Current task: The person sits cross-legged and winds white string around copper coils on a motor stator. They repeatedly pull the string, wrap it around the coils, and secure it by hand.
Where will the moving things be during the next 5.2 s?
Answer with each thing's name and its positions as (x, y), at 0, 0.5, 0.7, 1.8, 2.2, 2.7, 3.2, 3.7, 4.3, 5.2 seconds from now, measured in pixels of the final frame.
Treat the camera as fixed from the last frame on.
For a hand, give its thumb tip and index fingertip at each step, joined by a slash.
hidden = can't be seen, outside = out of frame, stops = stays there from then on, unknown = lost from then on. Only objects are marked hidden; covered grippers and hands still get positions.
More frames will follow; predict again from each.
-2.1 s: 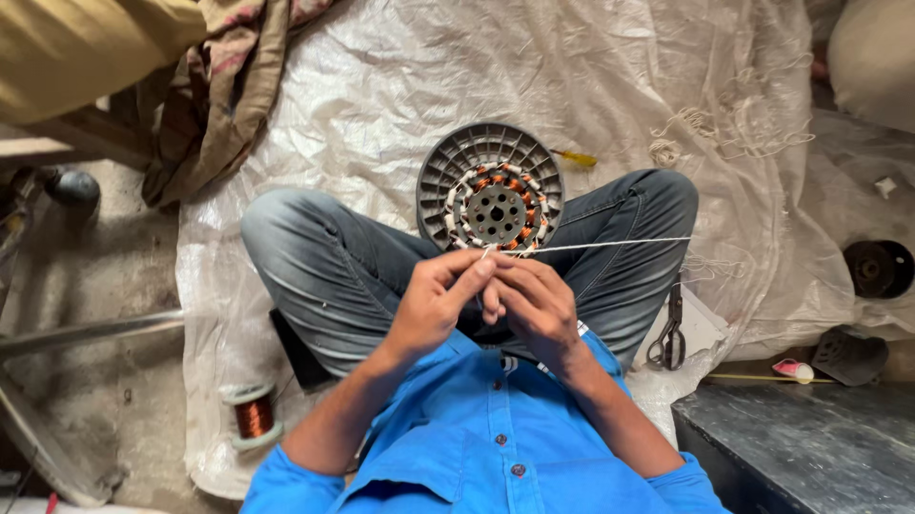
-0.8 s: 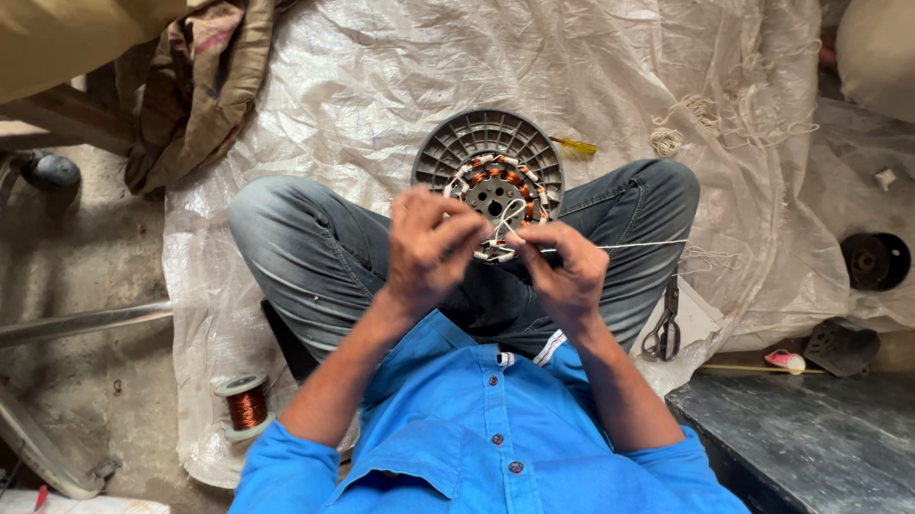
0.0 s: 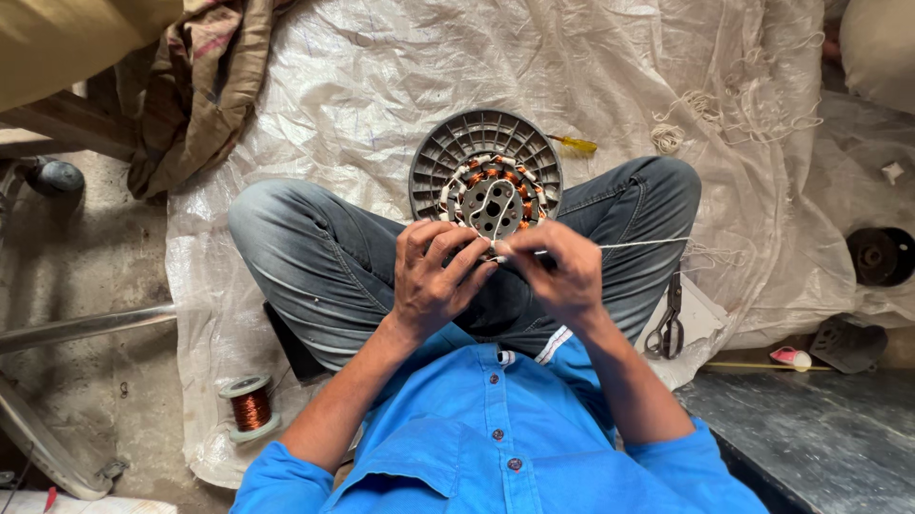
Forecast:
long white string: (522, 248) (501, 218) (500, 217) (643, 350) (599, 243) (599, 243) (583, 243) (550, 281) (543, 284) (591, 225)
left hand: (494, 265)/(486, 240) (496, 260)/(485, 240) (495, 262)/(487, 250) (488, 272)/(491, 241) (487, 270)/(486, 238) (469, 260)/(471, 229) stops
right hand: (505, 251)/(512, 244) (491, 208)/(496, 205) (491, 201)/(503, 195) (613, 315)/(622, 293) (501, 296)/(513, 269) (508, 292)/(513, 279) (469, 285)/(467, 276) (516, 312)/(491, 311) (481, 317)/(477, 327) (475, 131)/(485, 171)

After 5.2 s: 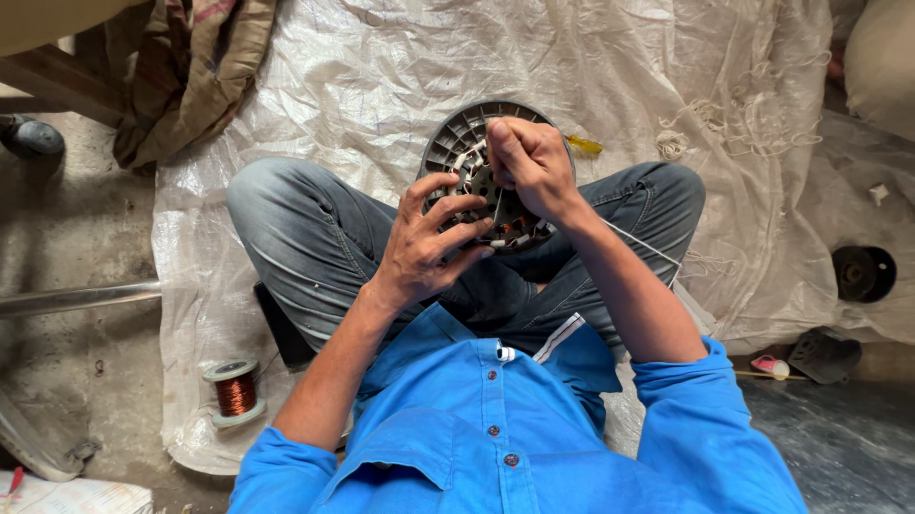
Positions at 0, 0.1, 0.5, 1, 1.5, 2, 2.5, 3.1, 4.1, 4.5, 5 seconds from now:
long white string: (608, 224) (606, 222) (569, 279) (519, 338) (522, 314) (418, 243) (457, 302) (408, 242) (374, 242) (329, 212) (327, 211)
left hand: (486, 252)/(488, 225) (488, 251)/(489, 223) (484, 249)/(486, 220) (492, 346)/(508, 327) (476, 346)/(472, 292) (173, 201)/(208, 191) (449, 315)/(463, 313) (493, 350)/(506, 311) (181, 207)/(214, 206) (515, 310)/(511, 297) (470, 325)/(466, 328)
right hand: (499, 122)/(504, 164) (499, 122)/(502, 165) (493, 314)/(503, 318) (550, 356)/(543, 354) (536, 307)/(540, 302) (631, 275)/(633, 270) (524, 313)/(532, 299) (502, 340)/(513, 326) (589, 281)/(593, 272) (515, 306)/(523, 296) (538, 310)/(525, 282)

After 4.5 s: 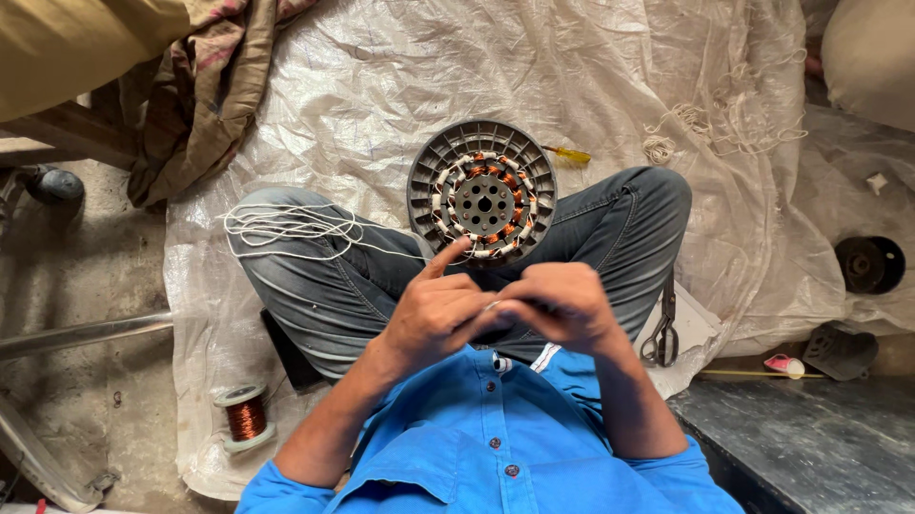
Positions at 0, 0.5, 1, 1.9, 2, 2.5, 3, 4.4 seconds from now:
left hand: (503, 314)/(498, 300) (457, 330)/(454, 334) (501, 371)/(505, 356) (480, 303)/(475, 271) (492, 297)/(489, 271) (485, 270)/(475, 266) (471, 264)/(457, 249) (471, 247)/(467, 227)
right hand: (502, 309)/(509, 299) (525, 312)/(511, 286) (536, 290)/(528, 280) (513, 293)/(497, 279) (509, 297)/(500, 281) (510, 273)/(524, 267) (506, 222)/(515, 218) (489, 204)/(498, 194)

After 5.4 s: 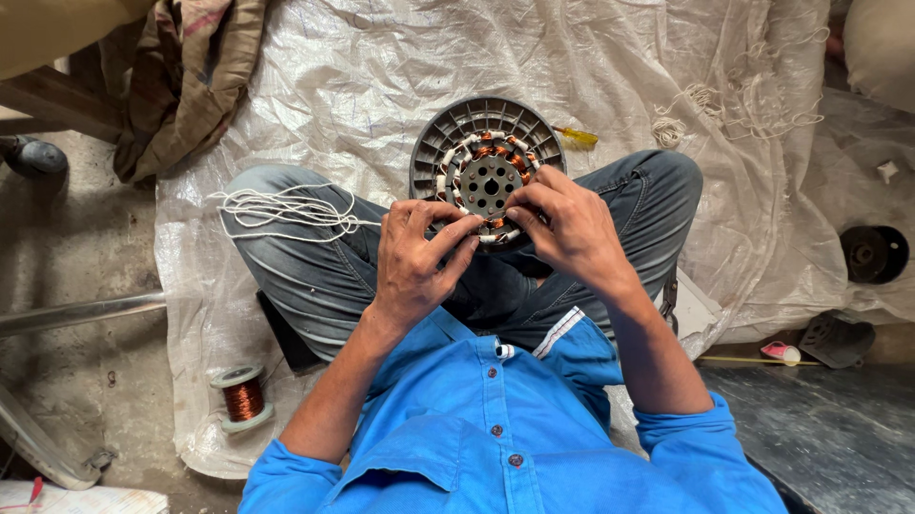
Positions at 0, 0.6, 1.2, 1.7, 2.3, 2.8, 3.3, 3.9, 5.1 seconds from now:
motor stator with copper coils: (490, 186) (492, 192) (492, 192) (492, 192) (492, 192) (492, 192) (492, 192) (492, 192) (504, 204)
long white string: (307, 213) (310, 217) (347, 238) (435, 238) (437, 236) (454, 236) (501, 235) (552, 237) (585, 235)
left hand: (475, 241)/(475, 221) (487, 259)/(480, 250) (514, 340)/(516, 340) (493, 295)/(507, 286) (499, 292)/(503, 276) (512, 296)/(512, 276) (504, 295)/(504, 276) (494, 293)/(494, 274) (482, 284)/(485, 268)
right hand: (510, 214)/(514, 203) (495, 268)/(503, 240) (525, 295)/(529, 274) (830, 232)/(826, 224) (608, 316)/(591, 303) (548, 276)/(557, 241) (663, 230)/(682, 201) (755, 216)/(786, 200) (748, 216)/(743, 205)

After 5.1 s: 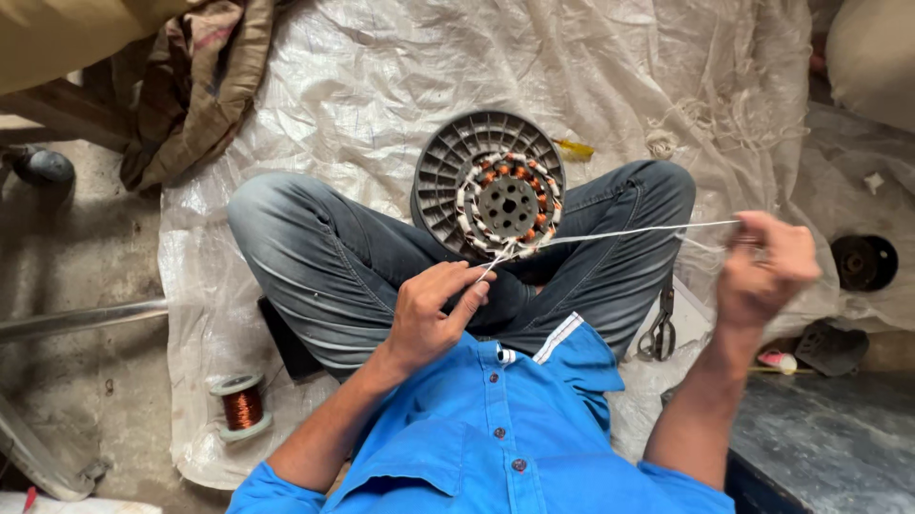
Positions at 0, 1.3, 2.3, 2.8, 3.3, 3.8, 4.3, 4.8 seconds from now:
long white string: (586, 238) (546, 242) (514, 214) (512, 216) (635, 238) (549, 288) (544, 286) (579, 264)
left hand: (485, 285)/(488, 268) (507, 260)/(512, 229) (489, 256)/(494, 225) (489, 265)/(495, 229) (492, 264)/(504, 231) (481, 265)/(489, 232) (477, 262)/(484, 232) (471, 257)/(481, 230)
right hand: (746, 222)/(741, 211) (526, 271)/(533, 265) (505, 205)/(512, 202) (543, 247)/(564, 209) (810, 221)/(804, 233) (488, 304)/(481, 297) (481, 313)/(476, 292) (501, 282)/(502, 276)

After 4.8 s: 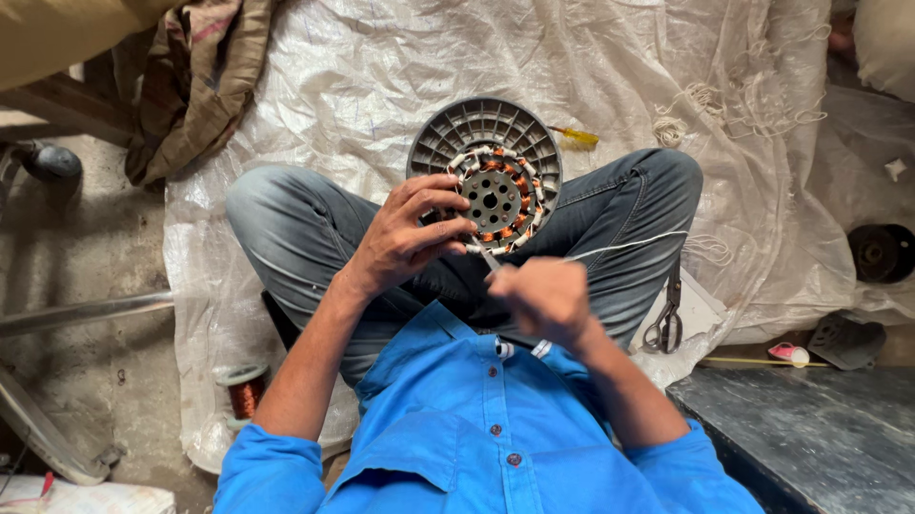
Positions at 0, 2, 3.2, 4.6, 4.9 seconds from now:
long white string: (572, 258) (480, 292) (509, 280) stops
yellow-handled screwdriver: (576, 134) (576, 134) (553, 249) (531, 253) (529, 254)
left hand: (464, 253)/(473, 226) (404, 317)/(399, 303) (518, 237)/(485, 196) (511, 244)/(500, 219) (509, 241)/(493, 203)
right hand: (494, 278)/(495, 272) (591, 150)/(596, 149) (554, 258)/(546, 227) (518, 258)/(520, 236) (518, 256)/(522, 237)

